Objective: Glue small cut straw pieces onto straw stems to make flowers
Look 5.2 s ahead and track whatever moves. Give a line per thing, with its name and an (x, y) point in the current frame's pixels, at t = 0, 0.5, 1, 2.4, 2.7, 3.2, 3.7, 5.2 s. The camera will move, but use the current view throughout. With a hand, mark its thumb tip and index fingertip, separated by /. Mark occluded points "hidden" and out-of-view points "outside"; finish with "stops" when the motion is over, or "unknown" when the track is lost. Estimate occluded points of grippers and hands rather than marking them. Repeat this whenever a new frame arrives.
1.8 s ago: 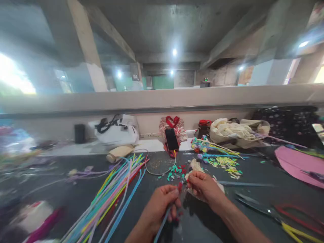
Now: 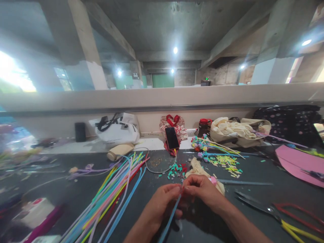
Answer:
blue stem with red flower tip: (172, 215) (165, 218) (160, 225) (161, 212) (162, 211) (164, 211) (190, 202) (189, 195)
pink hot glue gun: (212, 180) (212, 180) (212, 180) (212, 180) (211, 190) (208, 177) (216, 176) (262, 145)
crumpled cream cloth: (199, 173) (199, 173) (199, 173) (199, 173) (199, 173) (199, 189) (206, 187) (204, 184)
left hand: (184, 192)/(187, 192) (178, 191)/(179, 186) (176, 188)/(175, 183) (173, 184)/(173, 180) (173, 185)/(172, 181) (176, 186)/(176, 183) (198, 205)/(202, 200) (200, 194)/(205, 193)
right hand: (184, 190)/(185, 192) (186, 187)/(188, 192) (188, 234)/(186, 228) (215, 185)/(219, 190) (213, 192)/(217, 198) (211, 178)/(211, 180) (212, 181)/(213, 182) (224, 156)/(223, 154)

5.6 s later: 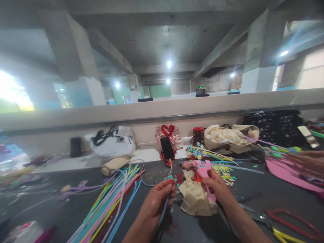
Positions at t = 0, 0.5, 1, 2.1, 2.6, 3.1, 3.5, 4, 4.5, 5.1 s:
blue stem with red flower tip: (164, 211) (158, 215) (170, 211) (165, 212) (166, 212) (165, 212) (164, 212) (164, 212) (162, 213) (162, 240)
pink hot glue gun: (204, 172) (191, 185) (190, 186) (186, 186) (186, 186) (186, 187) (186, 187) (186, 187) (190, 184) (197, 199)
left hand: (174, 186)/(173, 182) (163, 193)/(162, 187) (162, 193)/(163, 188) (164, 194)/(166, 203) (164, 192)/(166, 204) (163, 192)/(165, 203) (163, 192)/(165, 203) (163, 192)/(164, 204) (161, 191)/(164, 195) (160, 193)/(164, 192)
right hand: (203, 178)/(198, 172) (190, 192)/(187, 192) (190, 194)/(188, 193) (187, 196)/(184, 198) (188, 198)/(185, 198) (187, 200)/(185, 201) (188, 200)/(185, 197) (188, 204)/(188, 202) (192, 189)/(191, 199) (202, 192)/(211, 200)

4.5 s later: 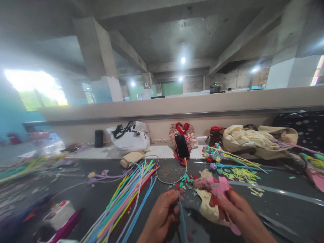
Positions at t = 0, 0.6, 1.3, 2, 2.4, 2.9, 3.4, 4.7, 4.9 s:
blue stem with red flower tip: (182, 215) outside outside (185, 228) (177, 234) outside outside (174, 242) (175, 236)
pink hot glue gun: (219, 190) (221, 208) (227, 207) stops
small red cut piece: (190, 238) (190, 238) (190, 237) (195, 194) (196, 201) (197, 213) (197, 216) (193, 203) (191, 199)
left hand: (180, 192)/(183, 195) (180, 193)/(183, 192) (181, 194)/(185, 195) (190, 202)/(193, 204) (194, 206)/(196, 217) (197, 212)/(198, 229) (198, 218)/(198, 236) (194, 204)/(196, 215) (191, 201)/(196, 211)
right hand: (216, 194)/(214, 205) (225, 199)/(236, 209) (201, 240)/outside (204, 201)/(199, 198) (204, 206)/(200, 207) (203, 217)/(199, 207) (203, 218)/(198, 213) (203, 190)/(203, 195) (200, 191)/(198, 197)

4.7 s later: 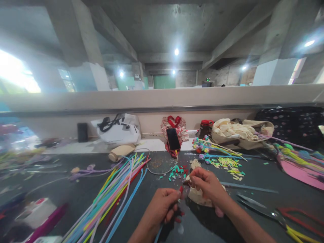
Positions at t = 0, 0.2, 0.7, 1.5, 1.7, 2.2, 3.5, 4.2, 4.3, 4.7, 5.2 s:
blue stem with red flower tip: (162, 226) (163, 220) (176, 209) (174, 209) (170, 213) (174, 212) (172, 207) (169, 211) (168, 215) (170, 217) (205, 211)
left hand: (182, 191)/(184, 201) (179, 188)/(184, 197) (184, 191)/(187, 196) (184, 189)/(185, 199) (183, 188)/(185, 199) (184, 192)/(186, 200) (180, 188)/(180, 196) (177, 186)/(178, 195) (178, 185)/(178, 193) (182, 188)/(181, 196) (174, 185)/(172, 191)
right hand: (191, 178)/(191, 182) (188, 179)/(187, 185) (183, 189)/(181, 192) (189, 177)/(181, 191) (190, 176)/(182, 184) (185, 181)/(188, 188) (184, 188)/(187, 194) (184, 197)/(185, 200) (184, 193)/(190, 200) (183, 188)/(180, 188) (195, 171)/(194, 178)

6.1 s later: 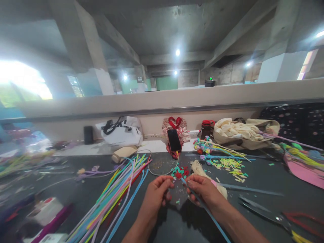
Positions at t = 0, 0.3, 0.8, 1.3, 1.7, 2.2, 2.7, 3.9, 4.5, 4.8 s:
blue stem with red flower tip: (207, 210) (197, 205) (193, 205) (192, 206) (186, 196) (174, 207) (175, 209) stops
left hand: (172, 178)/(173, 181) (178, 188)/(180, 182) (176, 184)/(179, 186) (173, 183)/(173, 183) (175, 184)/(176, 184) (172, 183)/(173, 195) (178, 188)/(177, 198) (180, 189)/(179, 198) (179, 189)/(180, 199) (179, 189)/(183, 197)
right hand: (187, 182)/(187, 186) (184, 185)/(184, 190) (185, 182)/(190, 193) (182, 188)/(180, 192) (177, 194)/(179, 189) (184, 184)/(185, 198) (182, 188)/(179, 190) (182, 189)/(178, 185) (181, 189)/(178, 188) (182, 186)/(180, 194)

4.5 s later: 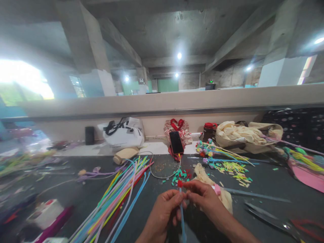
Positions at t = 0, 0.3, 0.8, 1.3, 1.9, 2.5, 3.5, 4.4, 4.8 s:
blue stem with red flower tip: (182, 214) (182, 213) (181, 216) (180, 217) (193, 218) (190, 220) (193, 218) (196, 218) (196, 220)
left hand: (183, 193)/(185, 203) (183, 193)/(187, 201) (187, 196)/(185, 205) (186, 196)/(182, 207) (185, 197)/(187, 195) (187, 201)/(189, 201) (185, 199)/(189, 205) (185, 202)/(184, 190) (182, 196)/(183, 191)
right hand: (186, 193)/(182, 192) (186, 190)/(184, 198) (189, 186)/(187, 199) (185, 197)/(185, 201) (184, 200)/(186, 212) (185, 211)/(184, 215) (187, 200)/(188, 218) (185, 199)/(186, 210) (185, 199)/(186, 210)

